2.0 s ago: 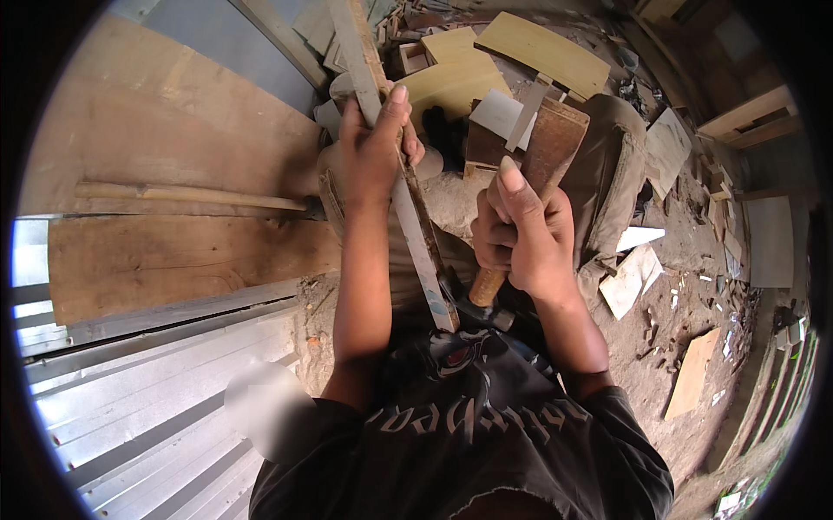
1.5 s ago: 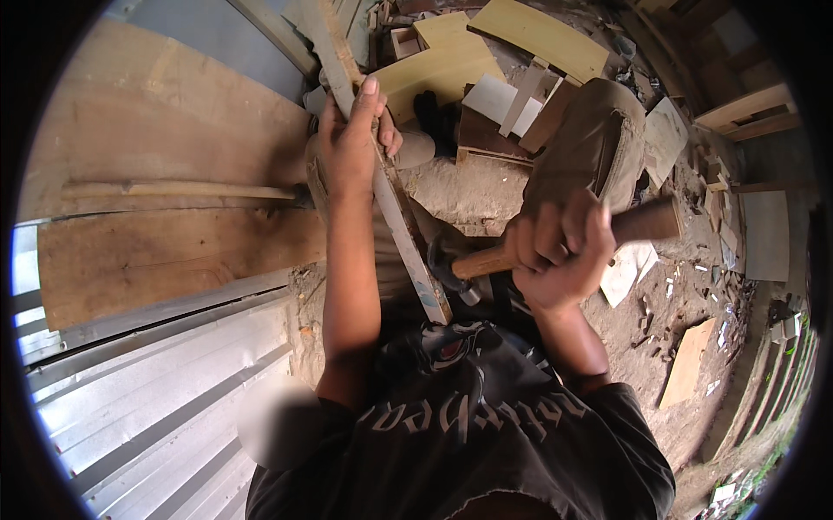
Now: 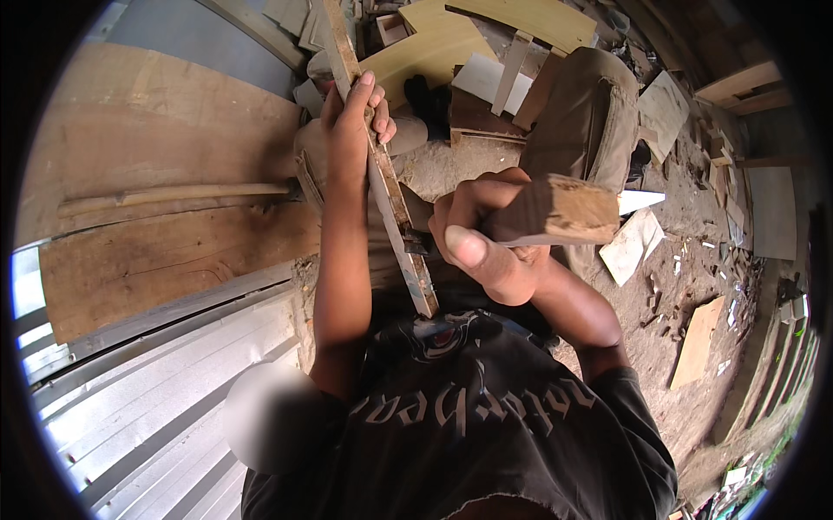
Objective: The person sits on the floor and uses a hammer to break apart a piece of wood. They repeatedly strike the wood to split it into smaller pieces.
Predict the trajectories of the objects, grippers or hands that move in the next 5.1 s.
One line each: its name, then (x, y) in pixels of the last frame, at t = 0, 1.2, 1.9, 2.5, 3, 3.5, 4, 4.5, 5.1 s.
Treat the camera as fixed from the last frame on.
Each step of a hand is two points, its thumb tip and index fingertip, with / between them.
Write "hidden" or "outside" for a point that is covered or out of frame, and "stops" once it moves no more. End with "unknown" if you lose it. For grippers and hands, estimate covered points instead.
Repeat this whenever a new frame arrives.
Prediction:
long narrow wooden strip: (370, 136) (350, 146) (301, 169) (334, 158) (341, 159) (317, 171) (346, 157) (331, 164) (334, 162)
claw hammer with wooden handle: (484, 230) (498, 270) (516, 239) (449, 212) (496, 235) (527, 232) (452, 239) (513, 228) (467, 250)
left hand: (370, 73)/(370, 88) (356, 74)/(350, 94) (293, 115)/(284, 138) (331, 88)/(324, 111) (343, 92)/(325, 114) (313, 122)/(302, 141) (345, 93)/(333, 109) (330, 111)/(314, 127) (327, 106)/(316, 118)
right hand: (443, 236)/(470, 248) (530, 282)/(534, 293) (607, 182)/(590, 242) (431, 100)/(452, 176) (578, 158)/(556, 219) (579, 201)/(570, 233) (423, 197)/(452, 229) (605, 136)/(603, 184) (434, 262)/(408, 241)

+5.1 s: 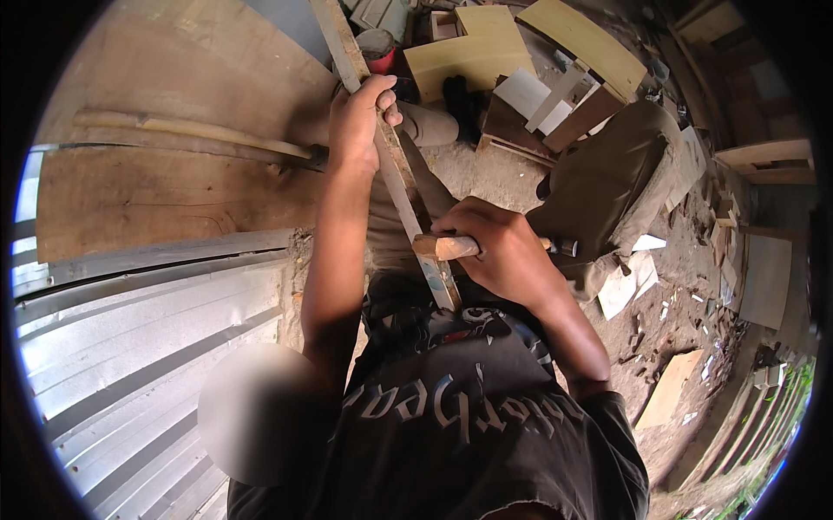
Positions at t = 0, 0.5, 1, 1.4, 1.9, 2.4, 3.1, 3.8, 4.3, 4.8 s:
long narrow wooden strip: (384, 134) (390, 134) (386, 72) (410, 74) (423, 109) (405, 119) (510, 82) (487, 89) (493, 102) (430, 111)
claw hammer with wooden handle: (501, 247) (483, 246) (550, 190) (515, 160) (523, 196) (541, 224) (601, 190) (597, 235) (594, 231) (570, 219)
left hand: (392, 77)/(378, 86) (396, 77)/(387, 89) (394, 21)/(378, 26) (424, 36)/(414, 36) (440, 71)/(429, 70) (418, 79)/(407, 82) (519, 34)/(518, 72) (511, 71)/(499, 88) (522, 74)/(509, 91) (439, 74)/(435, 96)
right hand: (465, 252)/(447, 226) (467, 240)/(463, 223) (594, 149)/(560, 173) (549, 79)/(524, 126) (583, 162)/(539, 191) (634, 205)/(575, 229) (668, 156)/(619, 149) (681, 243)/(625, 237) (693, 230)/(644, 227) (684, 234)/(651, 237)

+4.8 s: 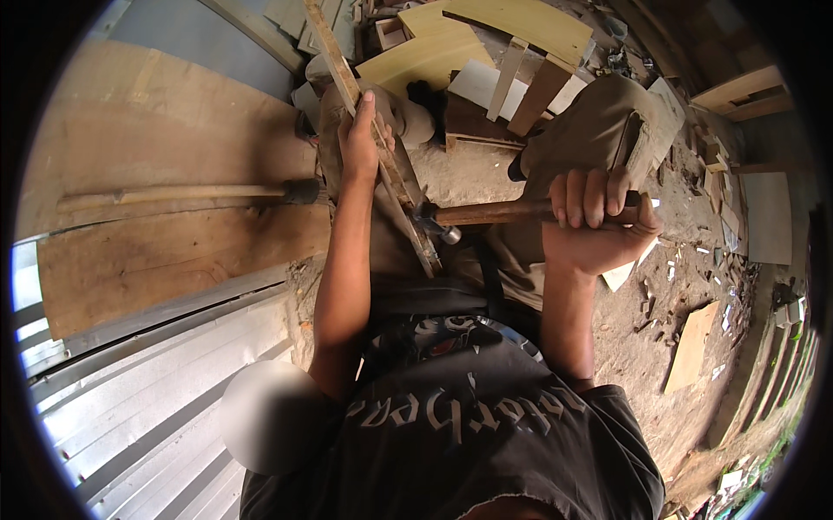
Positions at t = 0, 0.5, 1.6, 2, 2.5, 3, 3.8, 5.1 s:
long narrow wooden strip: (372, 130) (391, 132) (397, 129) (399, 127) (426, 131) (394, 116) (365, 127) (346, 130)
claw hammer with wooden handle: (521, 211) (495, 222) (465, 240) (488, 254) (546, 278) (653, 257) (495, 249) (489, 257)
left hand: (371, 92)/(374, 114) (395, 83)/(400, 102) (403, 86)/(407, 101) (405, 88)/(410, 107) (429, 84)/(440, 111) (408, 82)/(411, 102) (330, 92)/(373, 104) (298, 90)/(335, 98)
right hand: (653, 199)/(615, 210) (594, 219)/(540, 237) (503, 325)/(496, 308) (568, 358)/(543, 337) (693, 379)/(660, 374) (773, 331)/(744, 337) (602, 252)/(553, 256) (557, 262)/(534, 257)

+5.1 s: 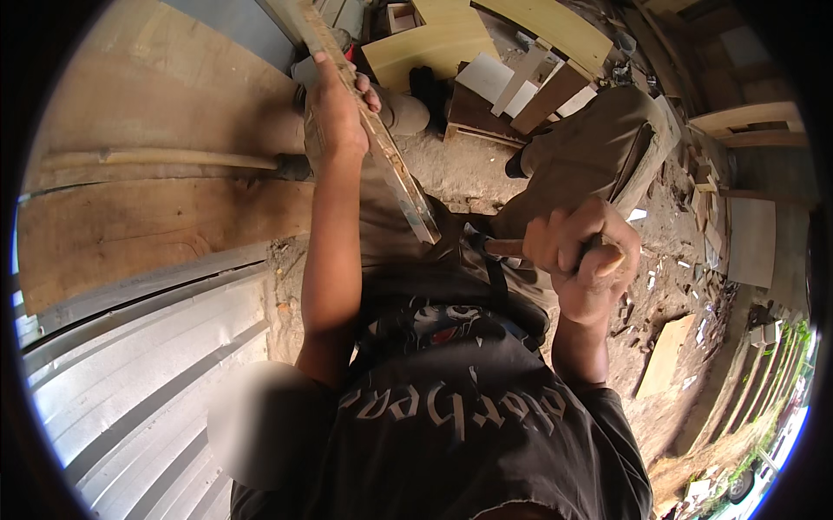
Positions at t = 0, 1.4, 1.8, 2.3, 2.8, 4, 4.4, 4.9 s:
long narrow wooden strip: (361, 104) (401, 104) (403, 113) (412, 133) (397, 122) (396, 64) (374, 46) (372, 78)
claw hammer with wooden handle: (527, 248) (505, 258) (505, 270) (528, 285) (553, 271) (581, 152) (544, 140) (510, 233)
left hand: (317, 55)/(353, 70) (367, 51)/(403, 74) (370, 59)/(403, 83) (433, 69)/(423, 90) (413, 64)/(408, 81) (437, 75)/(420, 83) (351, 50)/(399, 73) (350, 31)/(379, 45)
right hand: (602, 259)/(565, 253) (504, 264)/(504, 272) (510, 299)/(519, 307) (579, 327)/(571, 334) (664, 293)/(639, 306) (694, 154)/(667, 177) (603, 77)/(589, 116) (643, 233)/(561, 206)

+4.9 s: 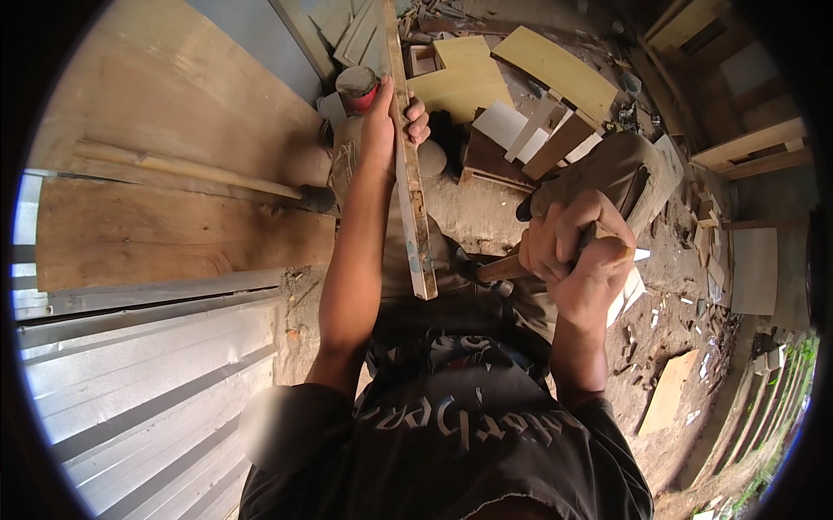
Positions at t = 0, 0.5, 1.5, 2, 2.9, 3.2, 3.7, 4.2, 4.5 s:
long narrow wooden strip: (404, 123) (409, 135) (413, 146) (427, 148) (348, 200) (327, 231) (318, 225) (334, 161) (348, 146)
claw hammer with wooden handle: (523, 264) (507, 270) (529, 255) (527, 257) (538, 199) (557, 181) (571, 194) (590, 237) (585, 259)
left hand: (386, 78)/(411, 93) (397, 85)/(417, 104) (434, 99)/(423, 122) (463, 111)/(449, 120) (368, 169)/(355, 173) (336, 199)/(344, 201) (338, 188)/(337, 200) (362, 135)/(362, 159) (373, 127)/(370, 150)
right hand: (625, 259)/(564, 243) (571, 274)/(532, 260) (554, 161)/(529, 206) (519, 215)/(503, 241) (543, 83)/(549, 129) (596, 66)/(579, 105) (612, 103)/(584, 125) (594, 186)/(573, 206) (602, 218)/(583, 246)

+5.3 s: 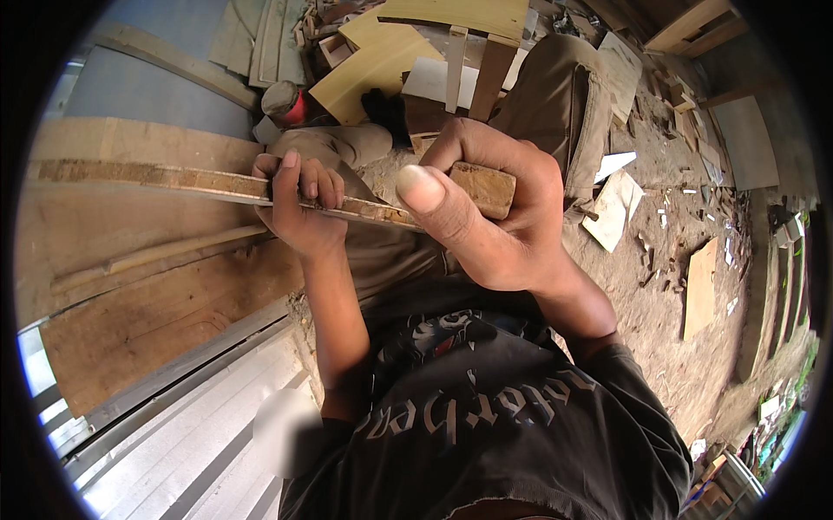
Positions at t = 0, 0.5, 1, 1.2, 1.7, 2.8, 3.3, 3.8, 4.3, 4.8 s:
long narrow wooden strip: (260, 191) (269, 152) (250, 164) (253, 164) (262, 157) (275, 154) (302, 141) (308, 134) (331, 129) (292, 158)
claw hammer with wooden handle: (475, 201) (488, 234) (507, 224) (495, 226) (462, 206) (446, 217) (462, 230) (480, 238) (512, 256) (538, 240)
left hand: (290, 156)/(281, 172) (299, 127)/(294, 147) (266, 135)/(268, 155) (265, 136)/(268, 158) (285, 128)/(281, 155) (300, 131)/(298, 152) (327, 118)/(321, 129) (342, 123)/(331, 140) (361, 119)/(346, 137) (318, 149)/(313, 162)
right hand: (402, 189)/(434, 204) (442, 249)/(460, 255) (506, 184)/(514, 226) (471, 179)/(485, 221) (384, 205)/(428, 231) (377, 210)/(405, 219) (416, 219)/(441, 235) (461, 202)/(473, 227) (540, 235)/(546, 261) (625, 206)/(617, 234)

